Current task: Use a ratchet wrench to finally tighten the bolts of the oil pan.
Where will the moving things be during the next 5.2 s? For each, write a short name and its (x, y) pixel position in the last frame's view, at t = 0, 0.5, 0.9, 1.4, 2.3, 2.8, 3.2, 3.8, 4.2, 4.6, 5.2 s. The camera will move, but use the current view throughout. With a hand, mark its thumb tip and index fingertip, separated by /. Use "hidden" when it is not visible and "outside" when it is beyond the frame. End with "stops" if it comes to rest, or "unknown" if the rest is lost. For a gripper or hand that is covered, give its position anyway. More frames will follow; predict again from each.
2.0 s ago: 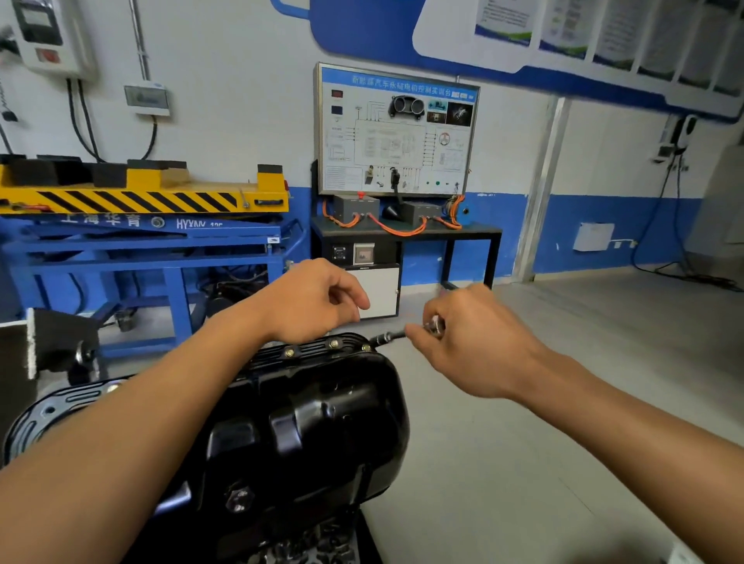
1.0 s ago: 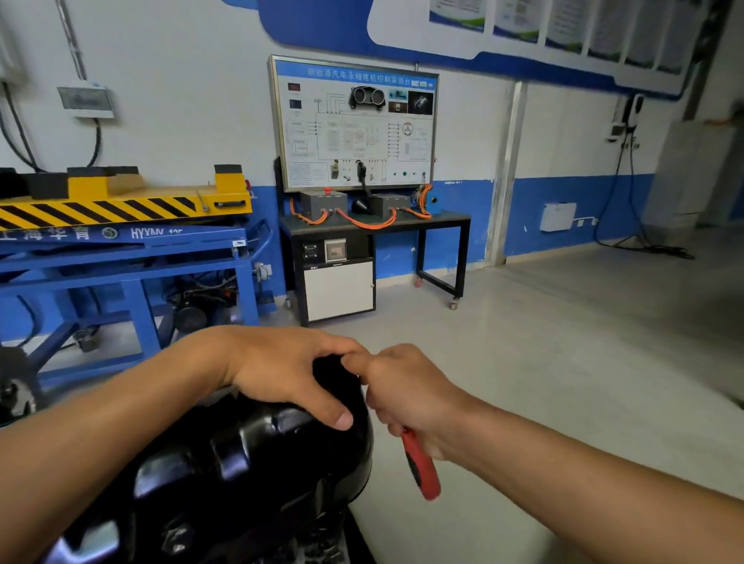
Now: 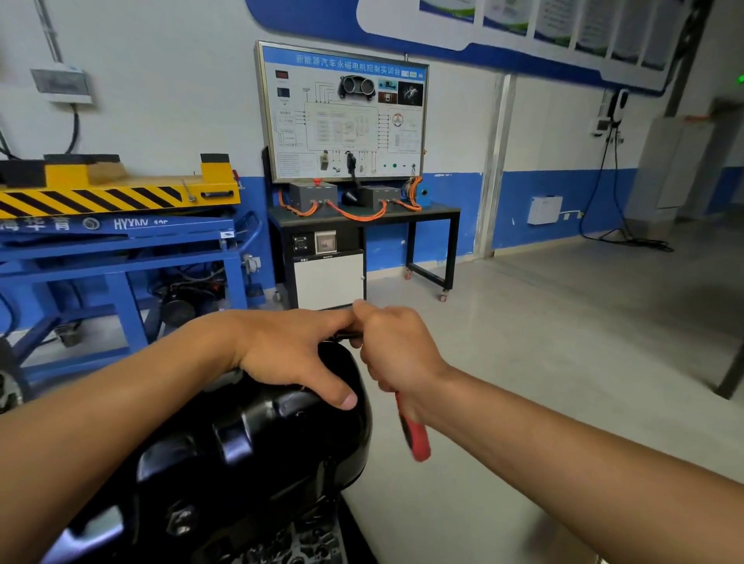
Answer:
ratchet wrench with red handle: (405, 407) (410, 374) (399, 314) (380, 367) (395, 309) (358, 353) (383, 303) (406, 273) (384, 365) (403, 278) (374, 297)
left hand: (352, 403)/(378, 325) (375, 335)/(377, 332) (376, 335)/(373, 337) (366, 327)/(353, 336) (372, 330)/(363, 337) (353, 321)/(345, 331) (366, 330)/(369, 332) (367, 333)/(363, 334) (367, 330)/(359, 338) (363, 330)/(361, 334) (361, 325)/(358, 333)
right hand: (358, 303)/(350, 335) (369, 284)/(363, 314) (406, 307)/(392, 307) (356, 321)/(372, 337) (425, 310)/(402, 310) (352, 323)/(356, 331) (420, 295)/(406, 299) (407, 291)/(394, 287) (361, 332)/(370, 343) (392, 297)/(377, 294) (397, 308)/(387, 304)

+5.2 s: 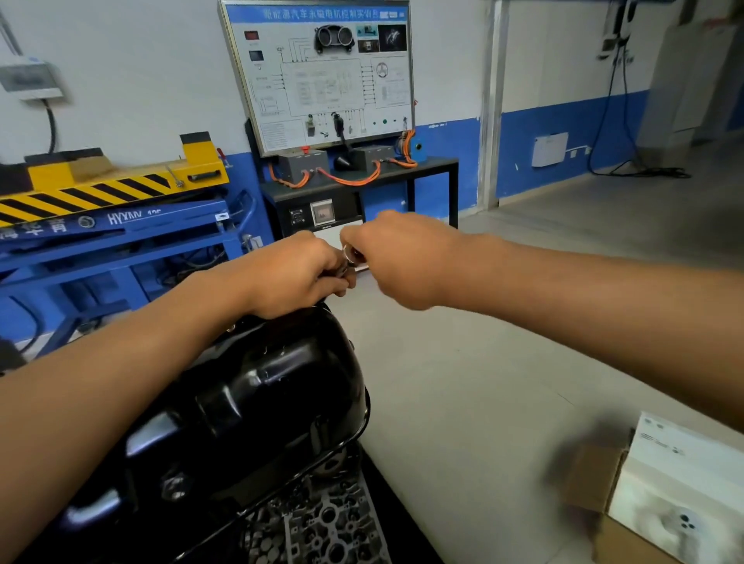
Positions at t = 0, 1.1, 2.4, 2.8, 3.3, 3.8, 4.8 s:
ratchet wrench with red handle: (352, 256) (354, 258) (360, 330) (360, 261) (361, 262) (330, 321) (372, 298)
right hand: (376, 263)/(364, 261) (376, 268)/(375, 260) (326, 283)/(344, 301) (361, 275)/(374, 271) (383, 273)/(374, 260) (309, 316)/(328, 333) (376, 332)/(384, 319)

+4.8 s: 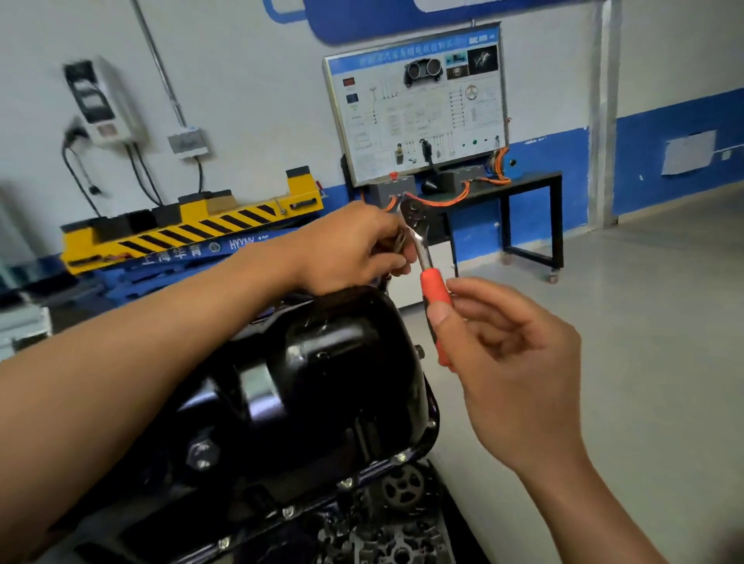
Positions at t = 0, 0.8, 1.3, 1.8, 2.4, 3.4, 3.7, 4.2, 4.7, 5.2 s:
ratchet wrench with red handle: (430, 274) (403, 269) (459, 227) (392, 282) (458, 221) (444, 247) (448, 307) (434, 170) (435, 161) (438, 301)
left hand: (402, 260)/(406, 260) (397, 260)/(401, 265) (392, 264)/(399, 273) (394, 268)/(403, 270) (393, 271)/(397, 285) (404, 276)/(407, 278) (407, 276)/(402, 281) (408, 276)/(403, 281) (409, 273)/(403, 280) (408, 272)/(391, 280)
right hand: (430, 307)/(438, 287) (399, 312)/(419, 306) (492, 238)/(523, 210) (381, 333)/(409, 323) (499, 223)/(520, 198) (478, 251)/(481, 255) (409, 261)/(434, 258) (439, 231)/(429, 239) (434, 222)/(435, 227) (396, 257)/(419, 267)

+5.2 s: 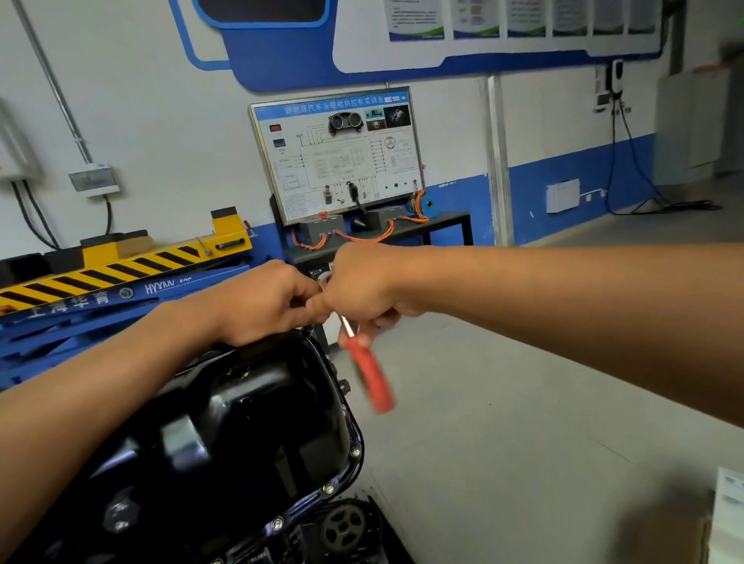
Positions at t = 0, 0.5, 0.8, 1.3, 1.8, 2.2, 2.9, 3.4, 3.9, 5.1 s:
ratchet wrench with red handle: (353, 341) (384, 327) (320, 283) (354, 230) (296, 305) (361, 234) (386, 277) (392, 355) (439, 449) (461, 471)
left hand: (328, 316)/(311, 325) (324, 316)/(315, 324) (324, 318)/(317, 326) (315, 331)/(326, 321) (284, 310)/(307, 320) (279, 307)/(296, 318) (272, 303)/(287, 305) (267, 440)/(291, 440) (397, 451)/(426, 450) (394, 424)/(418, 442)
right hand: (314, 305)/(334, 312) (326, 303)/(345, 303) (330, 296)/(348, 292) (324, 319)/(338, 301) (303, 296)/(330, 304) (293, 303)/(324, 304) (288, 307)/(304, 302) (372, 344)/(420, 376) (398, 455)/(426, 478) (452, 485)/(429, 437)

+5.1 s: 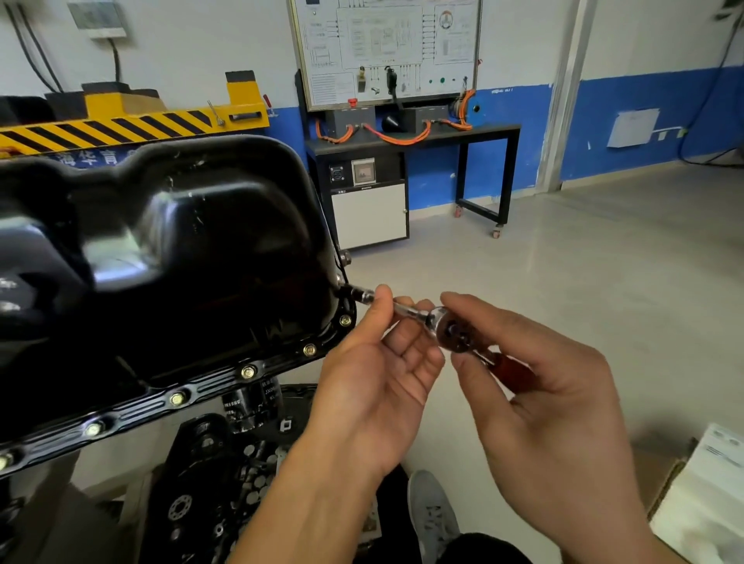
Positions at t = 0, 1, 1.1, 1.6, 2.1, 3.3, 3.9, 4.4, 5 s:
ratchet wrench with red handle: (471, 344) (436, 327) (437, 323) (420, 315) (445, 277) (410, 238) (380, 240) (405, 328) (400, 310)
left hand: (395, 286)/(422, 306) (372, 252)/(379, 258) (370, 257)/(381, 256) (454, 267)/(442, 225) (370, 290)/(407, 274) (380, 257)/(381, 248) (371, 269)/(354, 248) (368, 259)/(353, 252) (384, 263)/(353, 235)
right hand: (455, 357)/(441, 291) (457, 378)/(432, 355) (464, 368)/(438, 339) (426, 356)/(407, 326) (470, 274)/(464, 267) (394, 252)/(412, 247) (415, 227)/(401, 237) (362, 264)/(390, 276) (360, 236)/(384, 259)

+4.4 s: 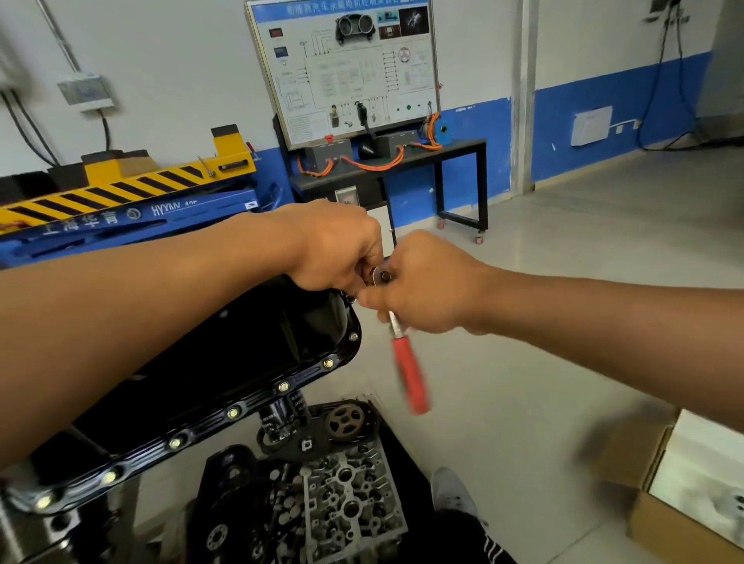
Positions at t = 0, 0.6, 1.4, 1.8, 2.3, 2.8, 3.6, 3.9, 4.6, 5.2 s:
ratchet wrench with red handle: (399, 334) (394, 322) (398, 266) (394, 314) (417, 319) (406, 264) (406, 335) (408, 275) (382, 278) (364, 276)
left hand: (366, 288)/(354, 284) (377, 289)/(352, 273) (381, 292)/(358, 285) (382, 279)/(358, 272) (388, 282)/(359, 272) (391, 280)/(362, 274) (383, 283)/(356, 279) (388, 291)/(368, 288) (340, 279)/(360, 266) (327, 219)/(343, 221)
right hand: (363, 293)/(383, 299) (358, 275)/(377, 288) (404, 260)/(410, 267) (369, 265)/(395, 288) (375, 276)/(408, 292) (401, 271)/(422, 267) (371, 285)/(403, 305) (416, 265)/(408, 271) (352, 303)/(368, 286) (346, 282)/(374, 283)

